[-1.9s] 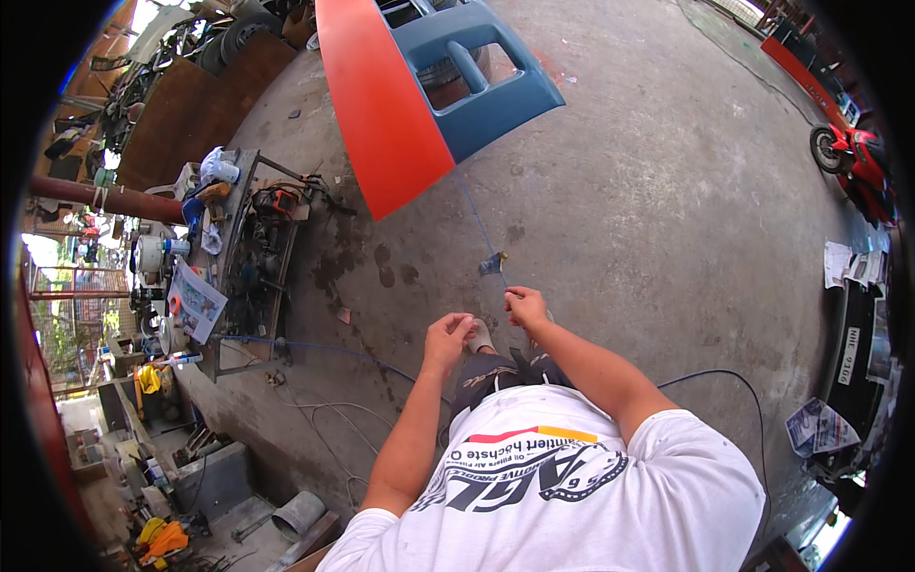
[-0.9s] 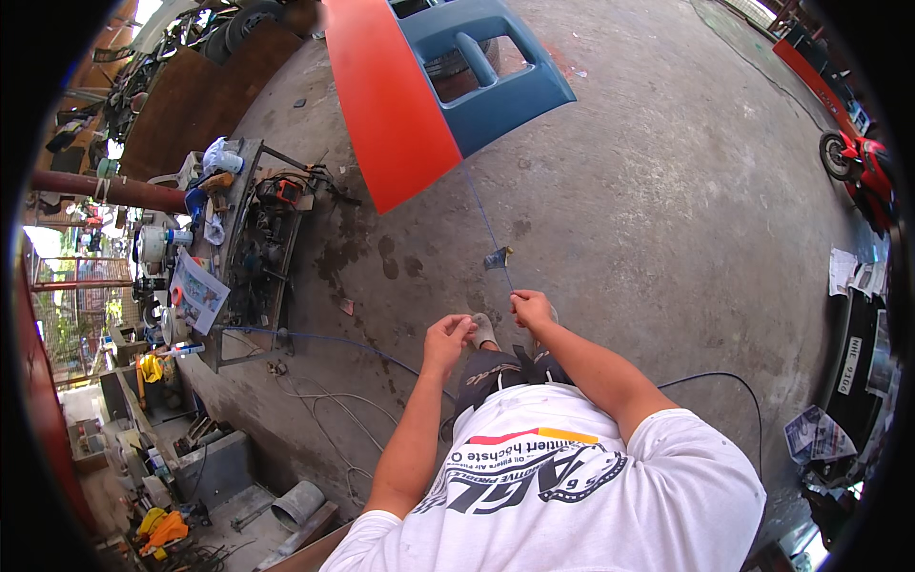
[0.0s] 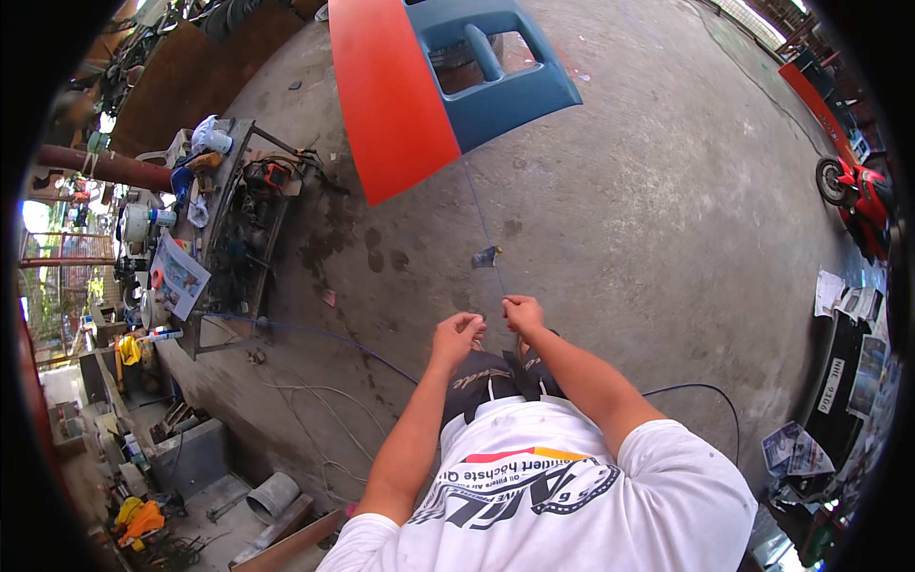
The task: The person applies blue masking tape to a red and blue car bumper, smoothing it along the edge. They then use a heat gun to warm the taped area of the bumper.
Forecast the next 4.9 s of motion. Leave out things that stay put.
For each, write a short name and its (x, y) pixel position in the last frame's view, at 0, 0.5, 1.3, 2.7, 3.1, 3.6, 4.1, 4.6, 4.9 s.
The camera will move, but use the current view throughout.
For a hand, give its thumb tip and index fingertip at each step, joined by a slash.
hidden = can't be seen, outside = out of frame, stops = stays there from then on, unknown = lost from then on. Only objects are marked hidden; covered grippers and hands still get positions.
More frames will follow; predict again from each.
left hand: (479, 319)/(482, 320) (475, 327)/(478, 328) (493, 311)/(493, 310) (491, 301)/(490, 299) (495, 300)/(493, 299) (496, 302)/(494, 301) (497, 299)/(495, 298) (497, 293)/(496, 293) (491, 269)/(489, 267)
right hand: (504, 301)/(502, 298) (504, 302)/(503, 300) (503, 308)/(501, 308) (509, 314)/(507, 314) stops

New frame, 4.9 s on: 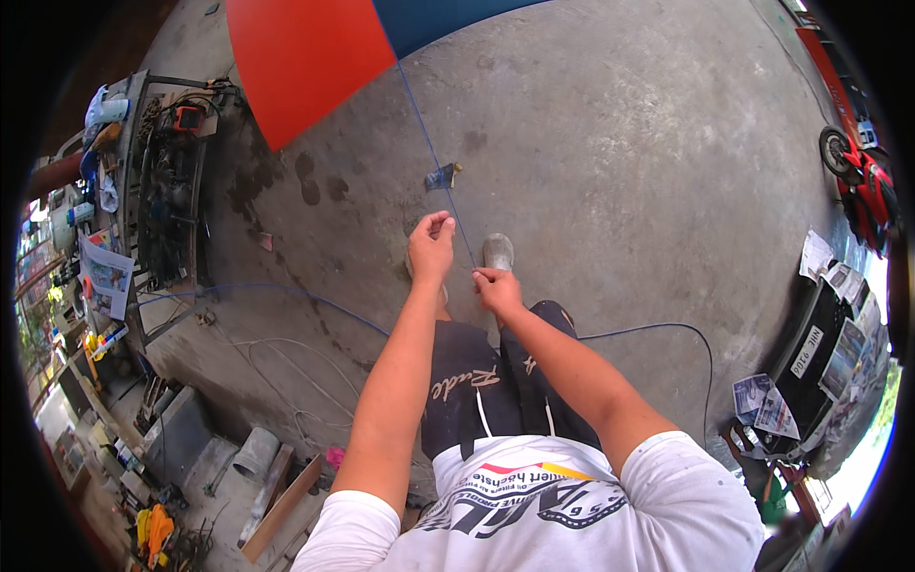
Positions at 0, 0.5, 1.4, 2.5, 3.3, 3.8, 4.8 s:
roll of thin blue masking tape: (475, 272) (475, 267) (472, 255) (466, 254) (464, 251) stops
left hand: (449, 220)/(446, 215) (448, 189)/(444, 184) (421, 117)/(417, 114) (397, 65)/(400, 67) stops

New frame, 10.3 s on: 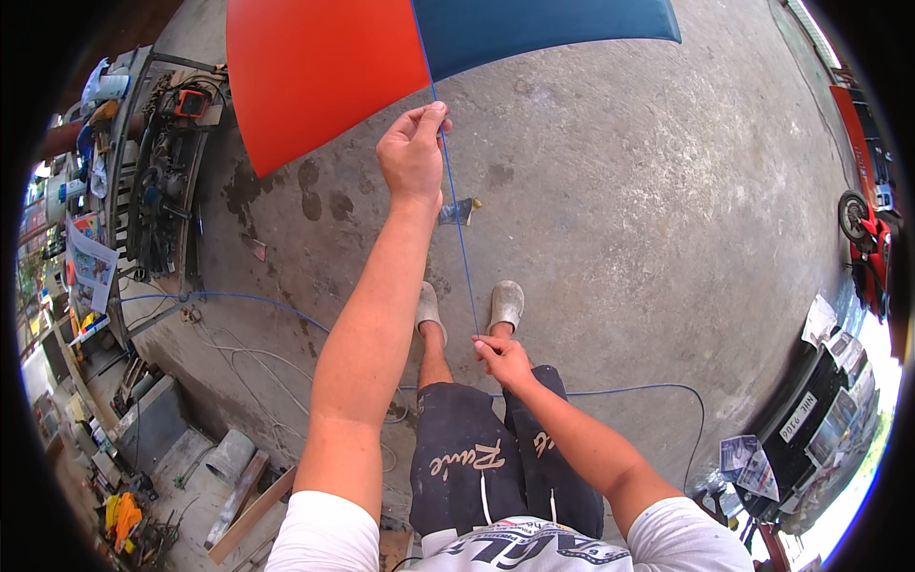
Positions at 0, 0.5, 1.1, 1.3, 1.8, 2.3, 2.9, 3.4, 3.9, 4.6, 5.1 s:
roll of thin blue masking tape: (476, 337) (475, 337) (475, 335) (475, 335) (473, 334) (472, 332) (474, 333) (474, 332) (476, 314) (485, 268) (489, 247)
left hand: (438, 106)/(443, 108) (438, 107)/(444, 112) (438, 107)/(443, 113) (439, 108)/(443, 112) (439, 107)/(444, 114) (438, 108)/(444, 113) (439, 108)/(444, 114) (440, 108)/(446, 115) (440, 94)/(442, 96) (442, 111)/(427, 99) (442, 114)/(436, 110)
right hand: (478, 343)/(474, 337) (477, 343)/(473, 339) (479, 341)/(475, 338) (478, 341)/(474, 337) (476, 340)/(473, 336) (475, 340)/(472, 336) (476, 340)/(472, 337) (477, 339)/(473, 335) (475, 323)/(472, 320) (484, 265)/(483, 262) (480, 247)/(484, 241)

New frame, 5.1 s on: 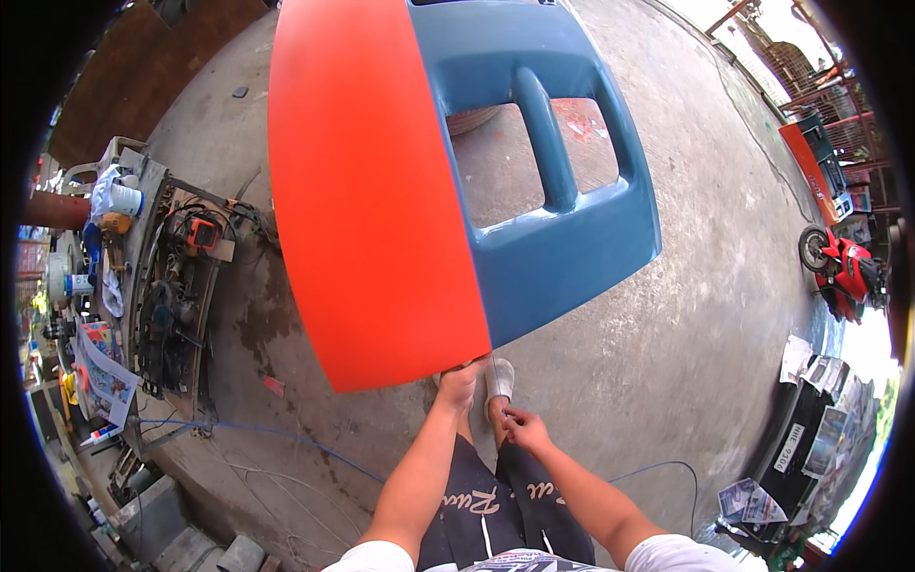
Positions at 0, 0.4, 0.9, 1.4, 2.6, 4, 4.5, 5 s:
roll of thin blue masking tape: (509, 418) (524, 404) (508, 386) (510, 389) (554, 421) (118, 132) hidden outside
left hand: (487, 353)/(482, 350) (485, 351)/(485, 348) (476, 332)/(475, 327) (488, 380)/(502, 374) (434, 433)/(432, 430) (89, 249)/(90, 254) (108, 54)/(125, 43) outside/(161, 1)
right hand: (503, 420)/(504, 411) (515, 389)/(517, 374) (508, 373)/(511, 349) (504, 392)/(502, 381) (548, 417)/(547, 418) (112, 136)/(123, 130) unknown

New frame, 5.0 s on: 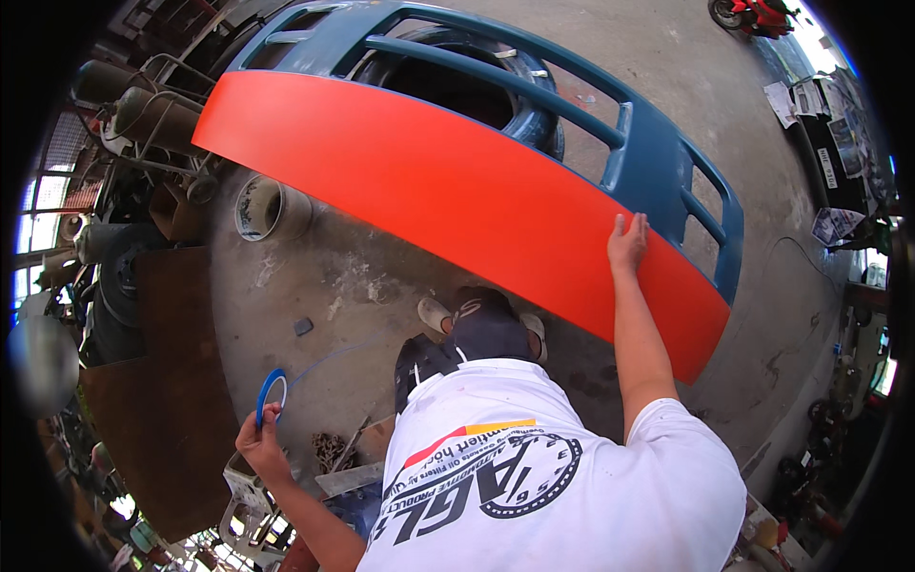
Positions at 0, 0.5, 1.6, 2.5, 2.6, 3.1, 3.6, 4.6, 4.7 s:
roll of thin blue masking tape: (272, 396) (204, 330) (169, 334) (164, 315) (164, 316) (159, 289) (173, 230) (203, 268) (218, 277)
left hand: (268, 410)/(271, 406) (198, 336)/(203, 338) (168, 336)/(172, 342) (158, 317)/(162, 326) (158, 318)/(162, 326) (156, 289)/(156, 300) (176, 242)/(180, 241) (200, 262)/(201, 256) (213, 266)/(213, 261)
right hand: (614, 215)/(634, 212) (528, 169)/(559, 165) (286, 93)/(307, 78) (226, 92)/(239, 76) (223, 92)/(237, 77) (160, 141)/(166, 138) (170, 227)/(174, 226) (191, 276)/(197, 266) (208, 282)/(215, 273)

